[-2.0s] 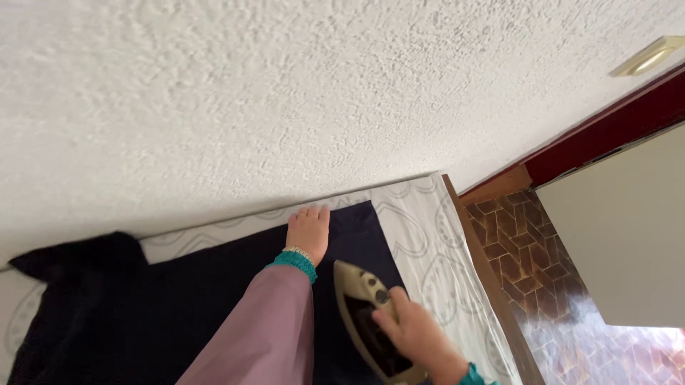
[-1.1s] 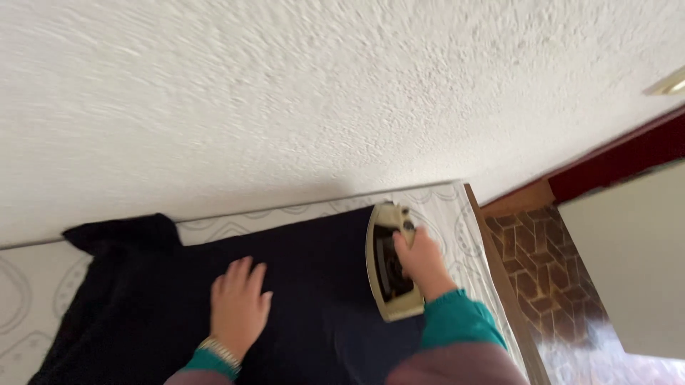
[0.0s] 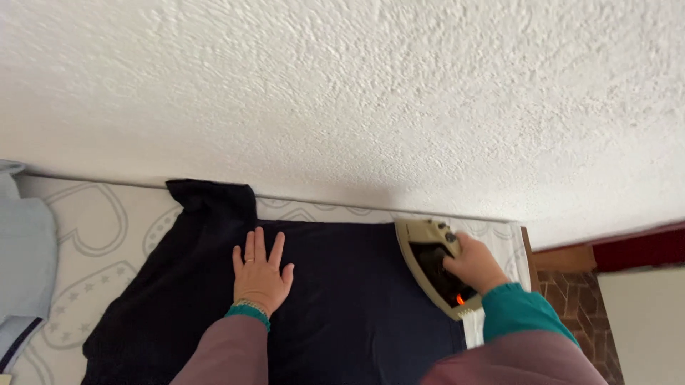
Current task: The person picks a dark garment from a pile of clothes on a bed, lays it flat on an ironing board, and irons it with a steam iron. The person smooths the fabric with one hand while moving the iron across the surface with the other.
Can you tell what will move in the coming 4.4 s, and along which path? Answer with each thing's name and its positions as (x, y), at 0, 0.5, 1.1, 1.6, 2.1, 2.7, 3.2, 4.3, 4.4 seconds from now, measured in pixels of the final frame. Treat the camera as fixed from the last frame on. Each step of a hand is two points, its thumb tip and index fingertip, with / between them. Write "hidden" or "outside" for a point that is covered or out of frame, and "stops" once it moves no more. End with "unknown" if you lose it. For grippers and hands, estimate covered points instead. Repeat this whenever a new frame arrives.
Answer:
beige steam iron: (436, 266) (396, 261) (341, 258) (298, 254) (282, 256) (211, 268) (176, 256) (156, 315) (166, 297)
dark navy T-shirt: (300, 321) (300, 321) (283, 310) (287, 308) (289, 310) (288, 318) (265, 317) (282, 316) (280, 314)
left hand: (291, 266)/(281, 234) (292, 266)/(281, 234) (181, 231)/(173, 229) (170, 211)/(162, 210) (161, 247)/(145, 248) (135, 252)/(128, 257) (109, 293)/(109, 297) (99, 317)/(91, 313) (98, 316)/(88, 316)
right hand: (436, 260)/(448, 243) (403, 262)/(409, 244) (349, 256)/(350, 234) (304, 250)/(308, 228) (291, 254)/(294, 233) (213, 265)/(222, 242) (169, 248)/(182, 224) (162, 305)/(168, 280) (169, 285)/(175, 261)

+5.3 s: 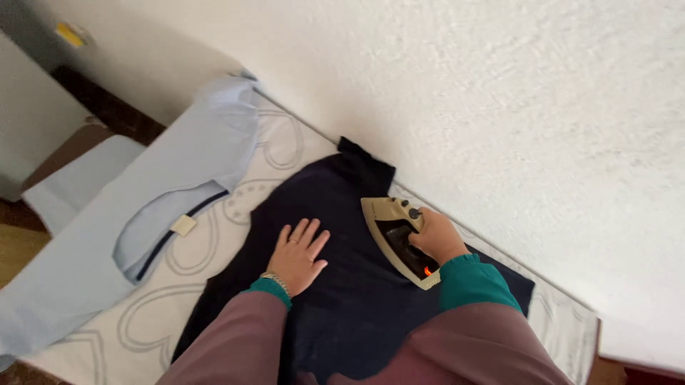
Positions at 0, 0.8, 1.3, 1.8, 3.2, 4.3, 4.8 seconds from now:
beige steam iron: (398, 238) (506, 318) outside (457, 339) (386, 292) (386, 261) (340, 221)
left hand: (324, 263)/(327, 234) (322, 262)/(326, 230) (324, 260)/(329, 232) (320, 260)/(324, 231) (281, 264)/(280, 233) (330, 261)/(324, 229) (315, 250)/(300, 219)
right hand: (410, 236)/(418, 225) (518, 322)/(522, 309) outside (471, 349)/(483, 339) (403, 297)/(405, 280) (400, 265)/(400, 248) (355, 218)/(357, 204)

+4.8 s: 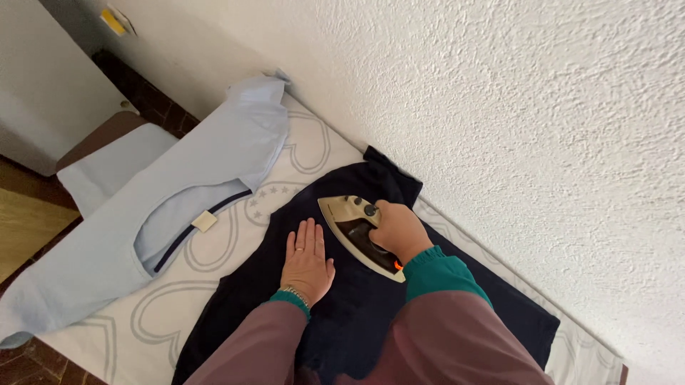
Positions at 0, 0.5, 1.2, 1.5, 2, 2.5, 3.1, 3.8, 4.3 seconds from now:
beige steam iron: (360, 234) (442, 275) outside outside outside outside (404, 379) (390, 383) (347, 341)
dark navy T-shirt: (359, 305) (359, 305) (359, 305) (359, 305) (359, 305) (359, 305) (359, 305) (382, 309) (394, 302)
left hand: (331, 261)/(319, 228) (329, 262)/(319, 226) outside/(339, 363) outside/(311, 380) outside outside outside/(232, 379) (232, 312)/(229, 298) (241, 280)/(231, 274)
right hand: (376, 233)/(379, 219) (454, 275)/(462, 262) outside outside outside outside (417, 382)/(428, 376) outside/(417, 383) (362, 350)/(370, 336)

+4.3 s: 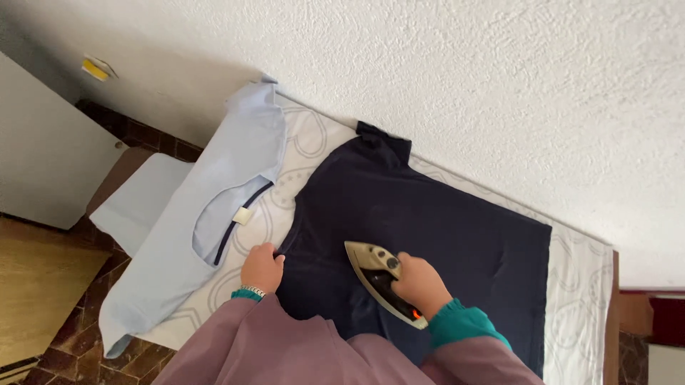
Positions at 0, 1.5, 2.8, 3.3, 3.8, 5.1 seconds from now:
beige steam iron: (384, 280) (308, 254) (320, 232) (312, 276) (371, 302) (360, 202)
dark navy T-shirt: (412, 251) (402, 252) (407, 249) (406, 255) (398, 259) (389, 249)
right hand: (398, 283)/(401, 271) (306, 225)/(319, 233) (314, 215)/(331, 216) (303, 266)/(320, 268) (374, 303)/(387, 297) (371, 194)/(373, 190)

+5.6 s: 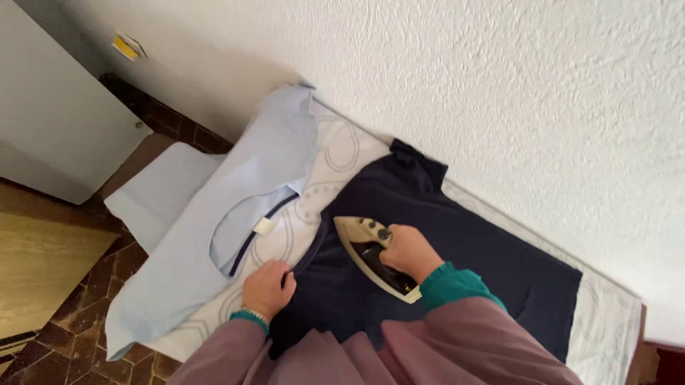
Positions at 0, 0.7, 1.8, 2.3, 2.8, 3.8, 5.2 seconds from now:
beige steam iron: (376, 256) (373, 374) (338, 358) (331, 343) outside outside outside
dark navy T-shirt: (423, 278) (422, 295) (421, 300) (423, 303) (409, 289) stops
left hand: (290, 274)/(285, 278) (287, 270)/(283, 274) (272, 344)/(265, 332) (264, 350)/(256, 343) (304, 373)/(308, 351) (330, 377)/(311, 342) (380, 343)/(388, 313)
right hand: (388, 251)/(392, 248) outside/(390, 382) (349, 367)/(357, 355) (344, 345)/(347, 334) outside outside outside

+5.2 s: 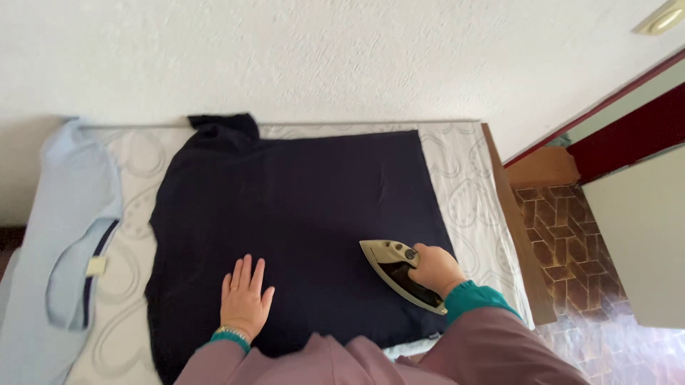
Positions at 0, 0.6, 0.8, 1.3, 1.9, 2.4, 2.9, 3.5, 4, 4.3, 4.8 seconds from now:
beige steam iron: (401, 273) (413, 184) (416, 183) (388, 211) (388, 174) (357, 174) (337, 176) (310, 166) (307, 195) (303, 191) (260, 179)
right hand: (414, 269)/(419, 262) (421, 173)/(429, 174) (426, 178)/(432, 176) (401, 208)/(403, 199) (396, 168)/(400, 164) (367, 169)/(368, 162) (347, 169)/(348, 165) (318, 157)/(318, 152) (317, 186)/(318, 181) (311, 182)/(312, 175) (266, 168)/(268, 162)

